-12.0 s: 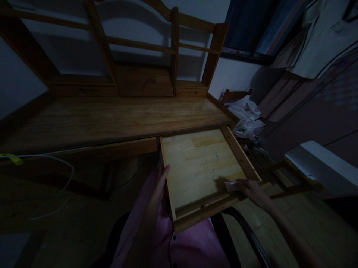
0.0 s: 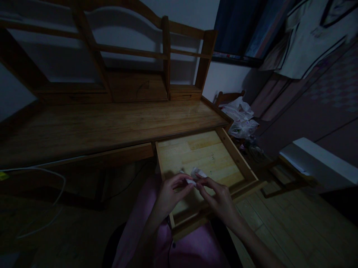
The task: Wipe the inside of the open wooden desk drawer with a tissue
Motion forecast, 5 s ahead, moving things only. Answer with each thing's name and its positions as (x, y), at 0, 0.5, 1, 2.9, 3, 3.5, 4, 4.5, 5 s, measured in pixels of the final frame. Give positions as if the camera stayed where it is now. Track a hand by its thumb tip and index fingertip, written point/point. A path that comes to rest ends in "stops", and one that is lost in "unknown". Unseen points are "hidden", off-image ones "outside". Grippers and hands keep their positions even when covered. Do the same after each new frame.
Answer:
white tissue: (195, 176) (193, 177) (191, 182) (193, 182) (193, 183) (193, 184) (194, 183) (195, 184) (196, 181)

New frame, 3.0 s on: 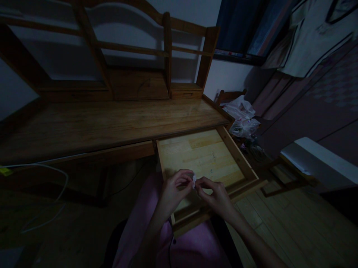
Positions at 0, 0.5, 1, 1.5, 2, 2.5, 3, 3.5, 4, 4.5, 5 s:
white tissue: (194, 181) (194, 182) (195, 181) (196, 182) (197, 179) (190, 184) (197, 194) (255, 168) (240, 183) (221, 203) (192, 221)
left hand: (194, 183)/(193, 173) (193, 183)/(192, 175) (193, 186)/(194, 176) (193, 184)/(194, 175) (192, 180)/(195, 173) (192, 191)/(192, 175) (195, 186)/(195, 189) unknown
right hand: (198, 188)/(195, 190) (198, 187)/(197, 189) (197, 187)/(197, 189) (201, 186)/(201, 188) (200, 181)/(201, 184) (196, 191)/(191, 185) (203, 191)/(194, 189) (259, 176)/(248, 165) unknown

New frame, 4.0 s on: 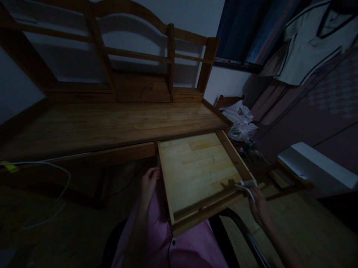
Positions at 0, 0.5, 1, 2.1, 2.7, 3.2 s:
white tissue: (238, 185) (220, 203) (191, 220) (178, 220) (179, 223) (181, 222)

